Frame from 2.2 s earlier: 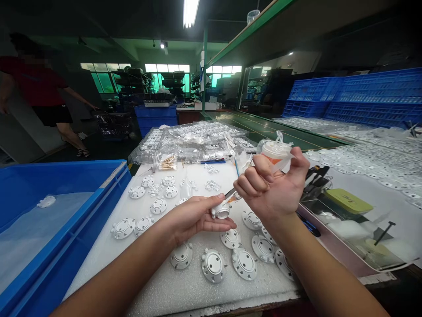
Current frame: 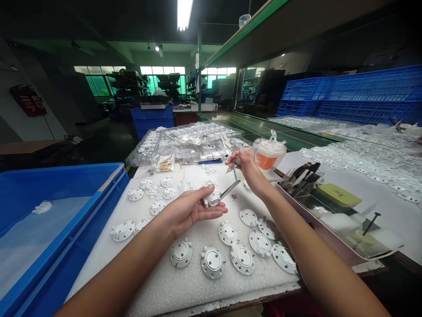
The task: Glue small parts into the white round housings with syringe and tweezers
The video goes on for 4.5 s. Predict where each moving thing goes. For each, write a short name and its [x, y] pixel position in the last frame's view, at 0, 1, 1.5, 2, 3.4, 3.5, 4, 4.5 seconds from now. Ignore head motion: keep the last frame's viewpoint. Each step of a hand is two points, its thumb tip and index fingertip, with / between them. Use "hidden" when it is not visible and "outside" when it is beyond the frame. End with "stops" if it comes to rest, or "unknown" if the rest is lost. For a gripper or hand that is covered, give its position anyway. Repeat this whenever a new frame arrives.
white round housing: [212, 197] [200, 186] [210, 192] [210, 193] [213, 197] [213, 196] [213, 197] [203, 187]
metal tweezers: [229, 189] [225, 181] [252, 181] [261, 210] [258, 213] [258, 213] [258, 213] [237, 157]
left hand: [215, 187]/[217, 192] [199, 178]/[202, 179] [209, 184]/[212, 187] [210, 185]/[209, 187] [213, 190]/[216, 191] [214, 189]/[216, 191] [215, 189]/[217, 192] [204, 178]/[203, 178]
right hand: [240, 149]/[234, 158] [220, 187]/[222, 190] [248, 186]/[248, 183] [254, 212]/[252, 208] [252, 214]/[249, 211] [252, 213]/[249, 211] [253, 213]/[249, 212] [233, 154]/[235, 158]

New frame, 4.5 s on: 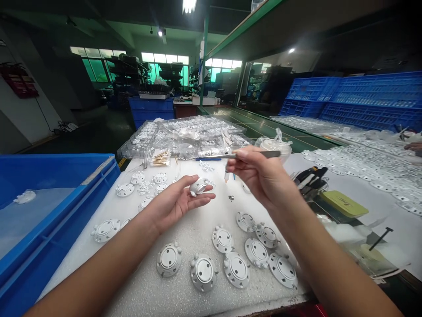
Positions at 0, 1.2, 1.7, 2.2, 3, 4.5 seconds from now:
metal tweezers: [240, 156] [229, 179] [229, 178] [229, 179] [233, 179] [232, 187]
left hand: [200, 177]/[200, 177] [198, 181]/[208, 186] [198, 181]/[207, 187] [197, 181]/[209, 187] [197, 181]/[207, 187] [190, 182]/[200, 175]
right hand: [236, 152]/[238, 157] [221, 175]/[226, 181] [221, 176]/[226, 182] [221, 175]/[227, 181] [221, 173]/[229, 181] [217, 190]/[213, 185]

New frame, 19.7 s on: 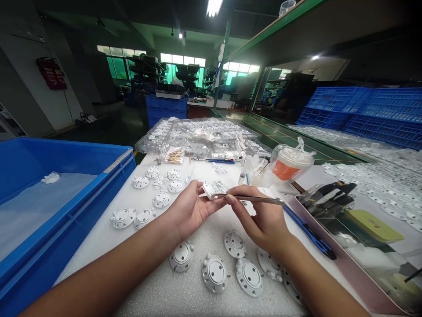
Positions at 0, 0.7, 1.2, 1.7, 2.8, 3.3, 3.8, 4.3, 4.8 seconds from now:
white round housing: [209, 190] [210, 192] [210, 193] [221, 214] stops
metal tweezers: [249, 198] [249, 198] [256, 196] [258, 196] [261, 200] [261, 200] [274, 194] [270, 194] [271, 192]
left hand: [207, 186]/[215, 182] [208, 186]/[216, 186] [206, 185]/[218, 189] [228, 195]/[236, 225] [233, 202]/[235, 232] stops
right hand: [232, 200]/[227, 196] [232, 199]/[227, 195] [237, 197]/[233, 193] [263, 198]/[254, 195] [256, 206]/[251, 202] [257, 204]/[254, 200] [261, 199]/[256, 195] [257, 198]/[253, 195] [258, 197]/[254, 193]

